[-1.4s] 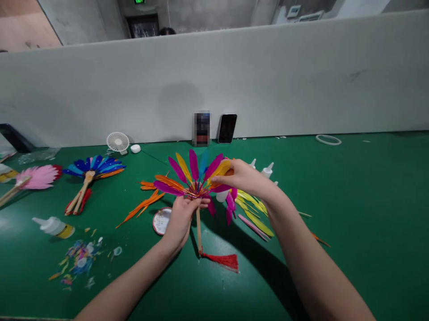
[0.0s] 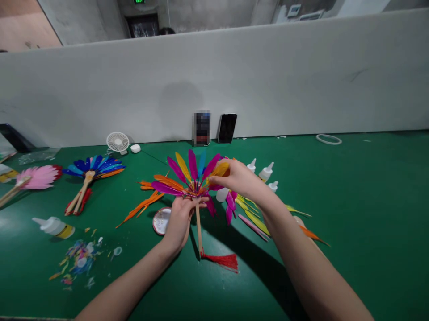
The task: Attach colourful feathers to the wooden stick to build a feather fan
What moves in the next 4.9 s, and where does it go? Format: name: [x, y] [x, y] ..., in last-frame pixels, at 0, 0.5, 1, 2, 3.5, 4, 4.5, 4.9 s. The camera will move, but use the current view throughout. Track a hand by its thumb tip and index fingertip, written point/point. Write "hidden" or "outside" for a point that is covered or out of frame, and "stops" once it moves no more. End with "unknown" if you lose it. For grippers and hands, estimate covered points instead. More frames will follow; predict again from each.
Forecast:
right hand: [209, 178]/[212, 182] [210, 178]/[212, 181] [211, 178]/[213, 182] [212, 178]/[219, 180] [208, 172]/[213, 175] stops

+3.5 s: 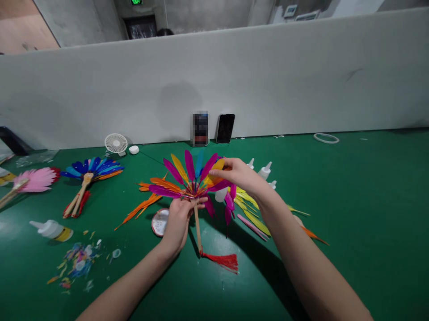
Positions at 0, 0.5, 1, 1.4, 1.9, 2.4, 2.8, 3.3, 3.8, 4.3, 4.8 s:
right hand: [207, 172]/[212, 175] [208, 170]/[213, 174] [208, 171]/[212, 174] [208, 173]/[212, 175] [207, 176]/[211, 179] [207, 176]/[212, 178] [207, 176]/[213, 178] [203, 179]/[205, 182] [202, 181]/[203, 185] [203, 181]/[205, 184] [202, 185]/[208, 188]

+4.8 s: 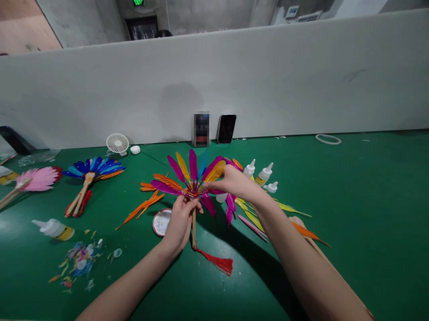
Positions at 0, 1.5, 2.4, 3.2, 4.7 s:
multicoloured feather fan with red tassel: [194, 189] [192, 189] [189, 188] [188, 187] [184, 185]
golden yellow feather: [215, 173] [213, 172] [206, 169] stops
left hand: [200, 198]/[195, 199] [198, 197]/[194, 196] [196, 196]/[191, 196] [196, 194]/[191, 194] [192, 190]/[186, 191]
right hand: [203, 185]/[208, 189] [205, 177]/[209, 181] [211, 170]/[216, 174] [211, 176]/[214, 177] [257, 158]/[254, 150]

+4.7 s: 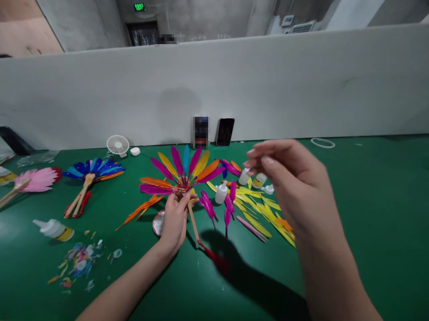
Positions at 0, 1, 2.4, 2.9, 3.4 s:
multicoloured feather fan with red tassel: [185, 185] [184, 186] [195, 190] [210, 201] [210, 201]
left hand: [193, 190]/[187, 191] [192, 190]/[186, 190] [200, 197]/[195, 195] [219, 212]/[215, 210] [221, 213]/[216, 210]
right hand: [255, 159]/[252, 151] [217, 212]/[214, 191] [210, 217]/[212, 222] [218, 201]/[217, 203] [219, 201]/[217, 204]

